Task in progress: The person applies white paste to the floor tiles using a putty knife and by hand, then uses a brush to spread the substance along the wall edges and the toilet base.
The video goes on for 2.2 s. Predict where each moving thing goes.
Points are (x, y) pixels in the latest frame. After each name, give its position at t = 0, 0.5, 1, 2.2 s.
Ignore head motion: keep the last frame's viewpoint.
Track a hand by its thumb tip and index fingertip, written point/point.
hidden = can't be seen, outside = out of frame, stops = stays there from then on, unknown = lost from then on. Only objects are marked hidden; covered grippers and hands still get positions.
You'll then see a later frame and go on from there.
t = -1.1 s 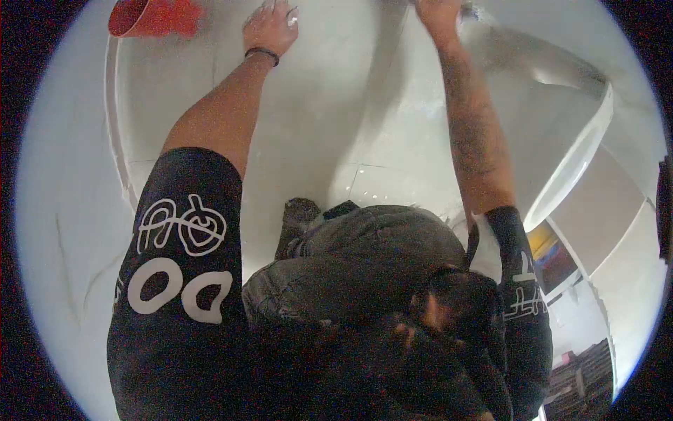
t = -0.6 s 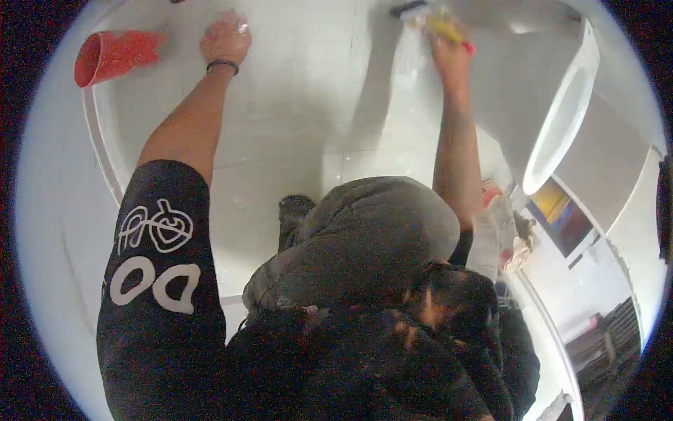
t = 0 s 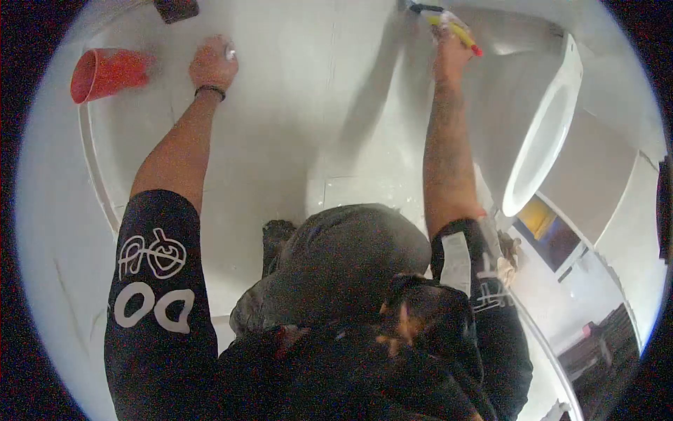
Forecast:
yellow-handled scrub brush: (447, 25) (422, 27) (418, 29) (470, 26)
left hand: (230, 47)/(221, 38) (229, 47)/(220, 41) (226, 50)/(215, 44) (208, 57)/(199, 51)
right hand: (444, 31)/(447, 26) (424, 28)/(425, 24) (408, 31)/(415, 29) (460, 20)/(475, 24)

